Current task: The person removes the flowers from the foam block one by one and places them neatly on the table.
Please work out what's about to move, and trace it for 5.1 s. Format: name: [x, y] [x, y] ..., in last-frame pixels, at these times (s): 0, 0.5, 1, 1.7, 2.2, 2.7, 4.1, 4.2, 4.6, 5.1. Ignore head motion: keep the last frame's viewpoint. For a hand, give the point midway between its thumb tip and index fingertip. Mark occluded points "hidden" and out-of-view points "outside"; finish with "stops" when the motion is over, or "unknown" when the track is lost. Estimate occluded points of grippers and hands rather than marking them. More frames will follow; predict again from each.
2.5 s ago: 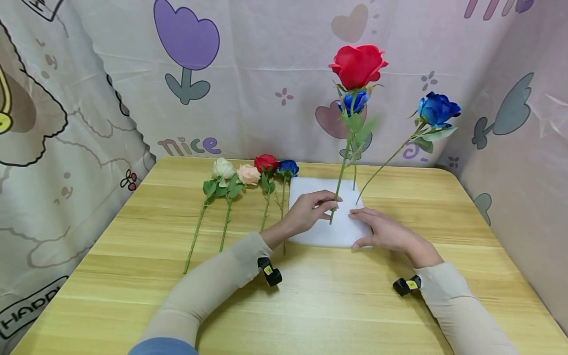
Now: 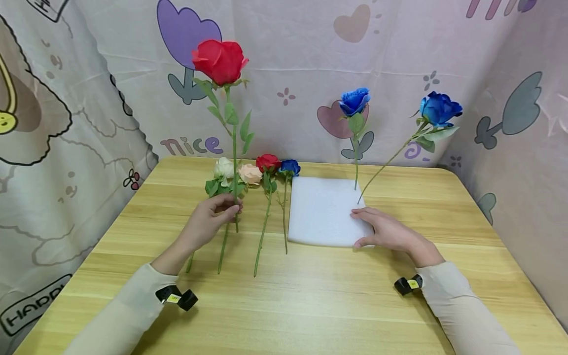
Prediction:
long-stemmed red rose: [229, 111] [218, 121] [203, 130] [195, 150] [194, 164] [191, 182] [197, 197] stops
left hand: [233, 207] [214, 212] [198, 217] [173, 227] [165, 237] [160, 245] [162, 250] [162, 250] [161, 244] [173, 230]

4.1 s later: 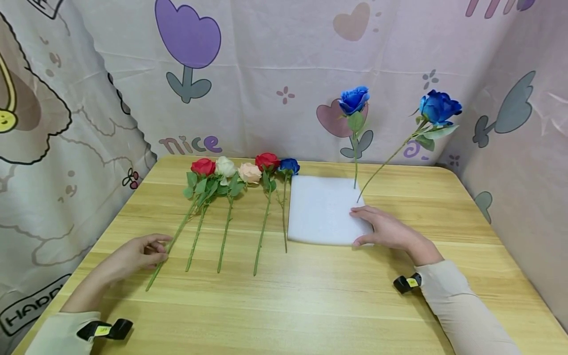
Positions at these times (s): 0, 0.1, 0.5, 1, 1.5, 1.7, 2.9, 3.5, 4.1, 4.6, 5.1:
left hand: [161, 250] [161, 250] [161, 243] [173, 230] [202, 219] [213, 215] [278, 194] [301, 188] [321, 181] [336, 180] [347, 180]

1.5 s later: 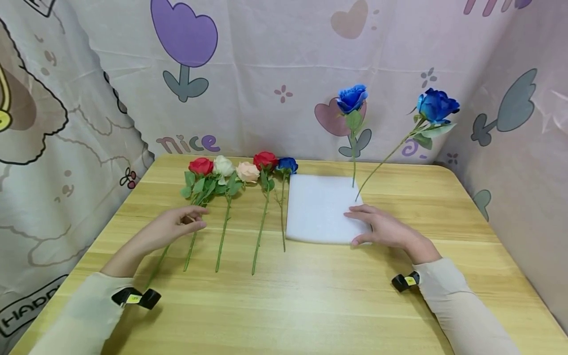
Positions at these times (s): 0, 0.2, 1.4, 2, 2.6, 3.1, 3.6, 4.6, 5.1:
left hand: [200, 218] [211, 214] [276, 193] [299, 187] [319, 180] [334, 179] [345, 179] [359, 186] [361, 190]

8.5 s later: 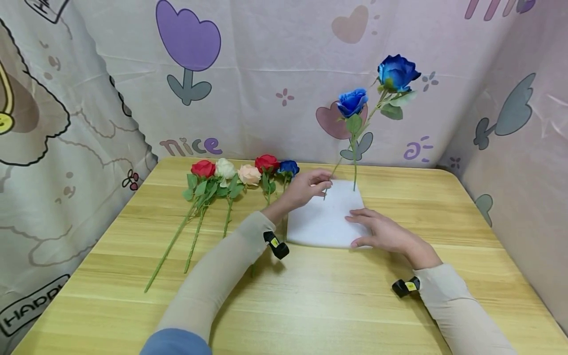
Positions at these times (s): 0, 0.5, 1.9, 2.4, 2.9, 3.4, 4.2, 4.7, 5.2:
large blue rose with thin curved stem: [379, 104] [351, 97] [277, 112] [254, 118] [235, 128] [218, 138] [183, 158] [165, 169] [163, 178]
left hand: [329, 181] [312, 180] [237, 185] [215, 193] [197, 204] [179, 212] [143, 231] [126, 239] [122, 244]

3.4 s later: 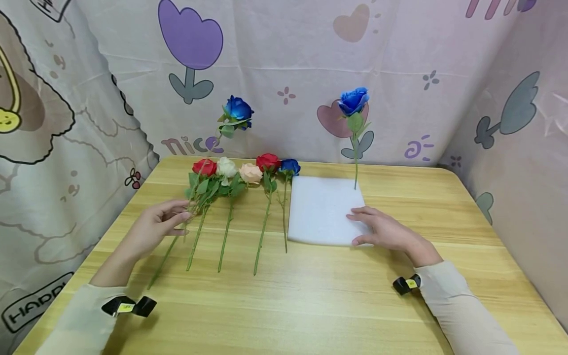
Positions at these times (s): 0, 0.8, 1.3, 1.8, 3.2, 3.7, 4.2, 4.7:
large blue rose with thin curved stem: [220, 136] [185, 157] [167, 167] [165, 176] [169, 190] [159, 195] [171, 197] [179, 198]
left hand: [182, 210] [146, 228] [129, 237] [125, 241] [133, 248] [134, 246] [134, 251] [138, 253]

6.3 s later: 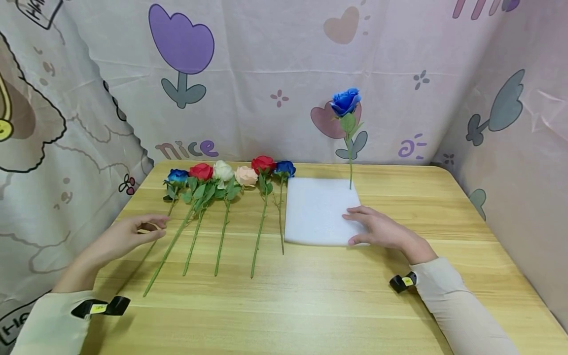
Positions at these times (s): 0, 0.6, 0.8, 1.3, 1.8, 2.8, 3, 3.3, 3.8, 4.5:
left hand: [158, 227] [192, 209] [207, 206] [235, 196] [262, 187] [306, 179] [312, 176] [320, 173] [332, 170] [344, 168]

